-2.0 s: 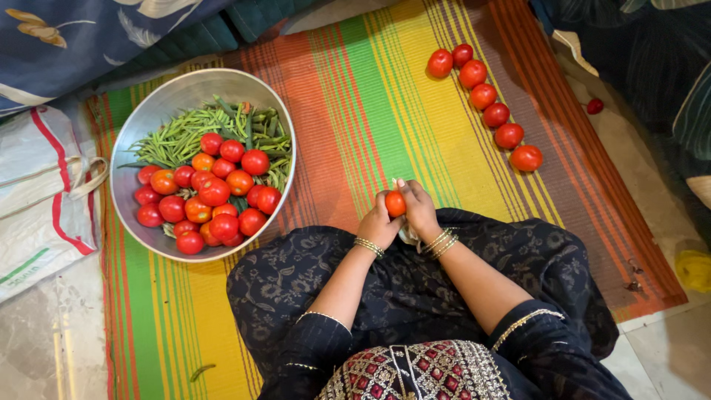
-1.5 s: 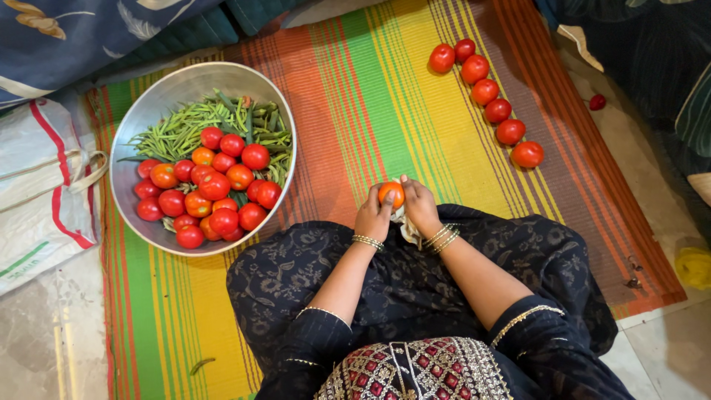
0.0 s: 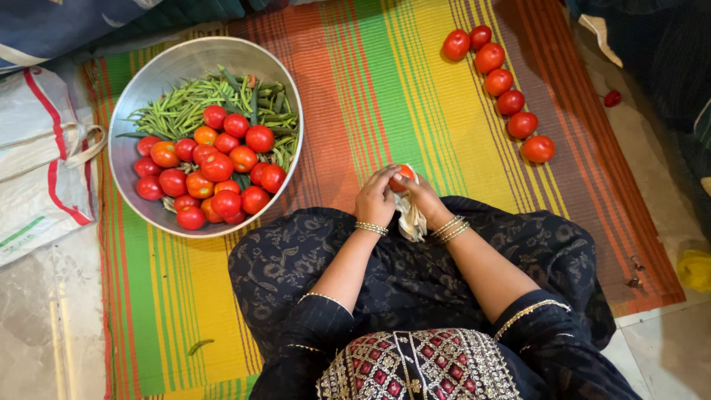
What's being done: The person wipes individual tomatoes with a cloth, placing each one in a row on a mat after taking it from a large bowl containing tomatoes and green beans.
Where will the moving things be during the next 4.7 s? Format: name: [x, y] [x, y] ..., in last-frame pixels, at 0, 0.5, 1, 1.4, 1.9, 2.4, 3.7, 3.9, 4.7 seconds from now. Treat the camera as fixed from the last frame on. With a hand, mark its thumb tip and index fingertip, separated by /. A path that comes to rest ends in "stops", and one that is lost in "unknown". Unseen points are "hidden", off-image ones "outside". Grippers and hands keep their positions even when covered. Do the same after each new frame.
orange-red tomato: [402, 178] [457, 137] [463, 93] [467, 70] hidden hidden [469, 74] [468, 71] [462, 68]
cream wiping cloth: [410, 216] [444, 171] [448, 138] [449, 124] [449, 92] [459, 106] [452, 104] [451, 102] [440, 145]
left hand: [387, 183]/[398, 162] [421, 216]/[424, 194] [426, 221]/[428, 206] [428, 220]/[430, 211] [427, 220]/[431, 214] [428, 221]/[431, 214] [428, 220]/[432, 214] [427, 220]/[431, 214] [422, 215]/[424, 206]
right hand: [398, 176]/[393, 175] [444, 139]/[466, 139] [456, 110]/[469, 112] [462, 103]/[486, 93] [452, 91]/[469, 60] [461, 90]/[472, 90] [462, 88]/[477, 85] [462, 88]/[475, 84] [446, 129]/[456, 129]

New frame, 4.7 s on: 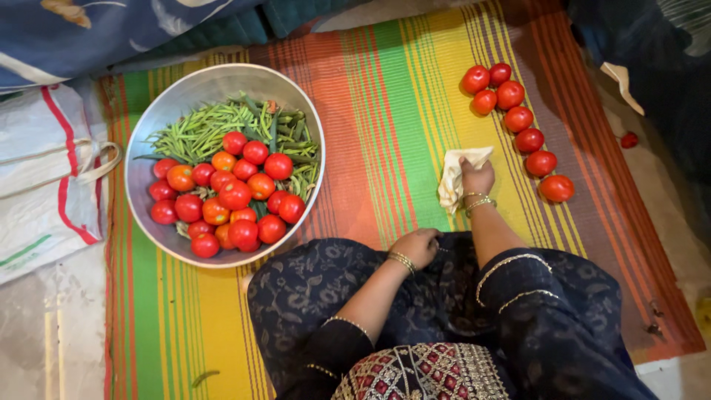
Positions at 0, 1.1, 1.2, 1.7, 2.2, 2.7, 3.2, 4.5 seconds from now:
cream wiping cloth: [454, 173] [390, 231] [390, 230] [391, 225] [404, 224] [448, 186] [424, 207] [434, 216]
red oval tomato: [291, 208] [291, 208] [291, 208] [274, 195] [281, 190] [274, 177] [403, 223] [423, 218]
left hand: [436, 243]/[438, 234] [285, 180]/[273, 179] [289, 183]/[270, 180] [293, 190]/[265, 184] [299, 184]/[277, 173] [292, 167]/[270, 161] [386, 205]/[397, 209] [425, 227]/[417, 200]
right hand: [461, 158]/[471, 159] [391, 240]/[402, 228] [391, 238]/[401, 227] [393, 232]/[405, 222] [402, 228]/[410, 220] [446, 188]/[448, 181] [423, 206]/[419, 199] [430, 199]/[422, 199]

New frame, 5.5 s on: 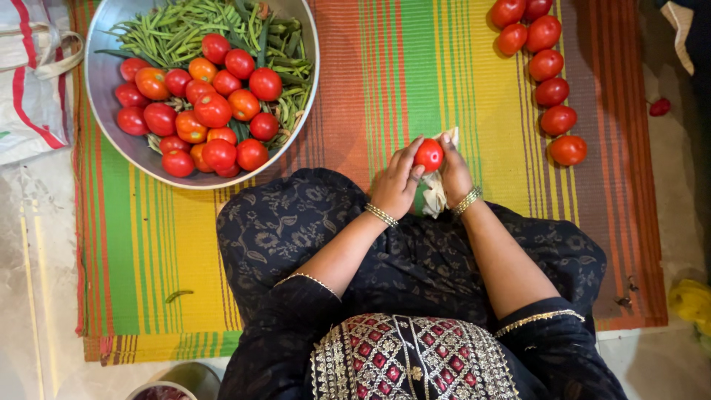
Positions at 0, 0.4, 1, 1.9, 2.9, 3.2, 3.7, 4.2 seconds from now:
cream wiping cloth: [437, 183] [432, 185] [438, 159] [433, 164] [428, 178] [423, 185] [426, 171] [411, 165]
red oval tomato: [428, 154] [421, 171] [415, 165] [416, 171] [412, 167] [414, 166] [407, 164] [395, 162]
left hand: [424, 167]/[421, 137] [437, 189]/[420, 144] [423, 184]/[405, 153] [427, 169]/[408, 157] [420, 165]/[408, 155] [402, 152]/[407, 151] [423, 166]/[403, 154] [382, 148]/[390, 147]
right hand: [450, 137]/[426, 143] [426, 154]/[411, 155] [431, 144]/[423, 150] [425, 145]/[419, 157] [422, 144]/[414, 164] [425, 146]/[402, 159] [421, 144]/[412, 159] [396, 172]/[396, 150]

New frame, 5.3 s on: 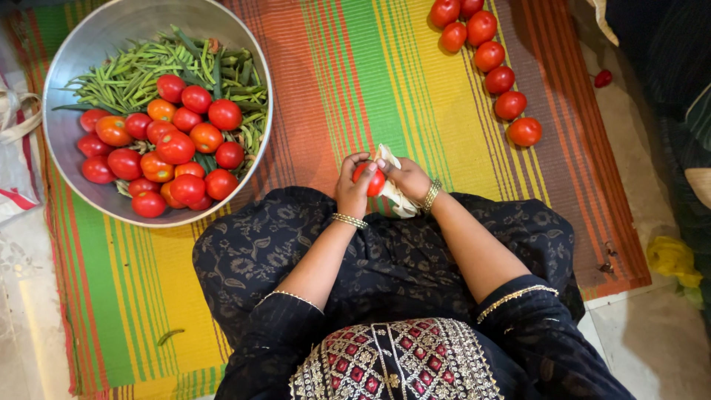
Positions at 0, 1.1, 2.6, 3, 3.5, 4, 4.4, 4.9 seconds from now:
cream wiping cloth: [391, 183] [403, 189] [441, 115] [440, 111] [443, 114] [400, 136] [413, 171] [400, 168]
red oval tomato: [369, 178] [390, 155] [465, 66] [464, 60] [477, 61] stops
left hand: [372, 165]/[366, 157] [374, 164]/[371, 156] [410, 218]/[406, 211] [407, 219]/[403, 212] [407, 213]/[404, 205] [385, 152]/[369, 144] [393, 167]/[389, 162] [393, 175]/[364, 142]
right hand: [381, 161]/[378, 176] [386, 171]/[394, 144] [452, 83]/[483, 76] [454, 81]/[476, 84] [457, 87]/[475, 87] [414, 131]/[407, 115] [406, 175]/[404, 159] [421, 188]/[443, 139]

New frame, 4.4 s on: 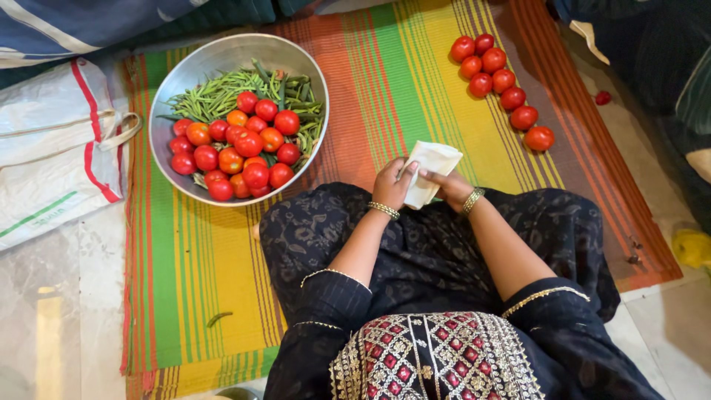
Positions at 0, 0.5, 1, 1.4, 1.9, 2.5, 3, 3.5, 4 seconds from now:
cream wiping cloth: [430, 170] [418, 166] [414, 165] [423, 171] [417, 175] [413, 156] [416, 152] [411, 147] [425, 154]
left hand: [413, 163]/[410, 162] [413, 172]/[389, 150] [419, 186]/[406, 148] [386, 161]/[389, 150] [401, 177]/[400, 168] [383, 141]/[385, 145] [410, 163]/[404, 155] [404, 169]/[406, 158] [388, 165]/[393, 155]
right hand: [424, 173]/[422, 165] [437, 176]/[453, 140] [433, 187]/[430, 160] [448, 153]/[433, 158] [454, 141]/[428, 150] [430, 154]/[429, 155] [429, 150]/[432, 152] [436, 137]/[418, 147] [426, 150]/[425, 147]

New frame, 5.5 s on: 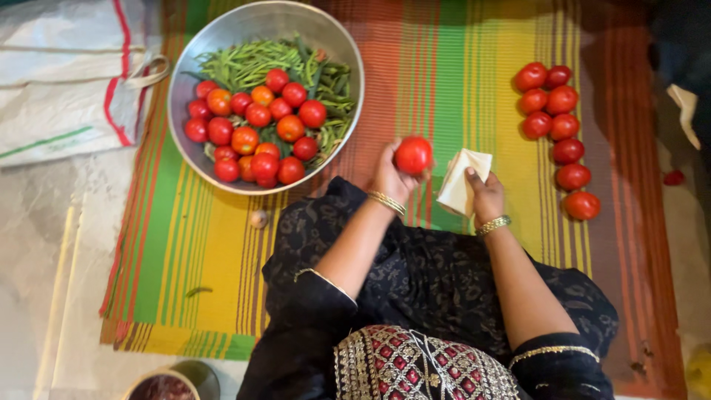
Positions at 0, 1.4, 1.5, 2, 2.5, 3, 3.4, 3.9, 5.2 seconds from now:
cream wiping cloth: [463, 180] [451, 175] [453, 173] [475, 167] [486, 164] [461, 166] [451, 174] [461, 202] [459, 175]
red round tomato: [413, 156] [450, 188] [452, 188] [464, 182] [474, 186] [461, 181] [444, 184] stops
left hand: [397, 140]/[411, 138] [437, 175]/[441, 183] [442, 177]/[441, 184] [467, 184]/[455, 173] [483, 206]/[467, 172] [457, 180]/[454, 168] [430, 167]/[439, 172] [459, 179]/[451, 172] [429, 168]/[434, 191]
right hand: [469, 170]/[469, 168] [451, 173]/[451, 167] [458, 173]/[452, 171] [479, 166]/[476, 162] [491, 164]/[485, 162] [471, 163]/[458, 167] [449, 175]/[446, 172] [462, 169]/[441, 183] [449, 175]/[448, 174]

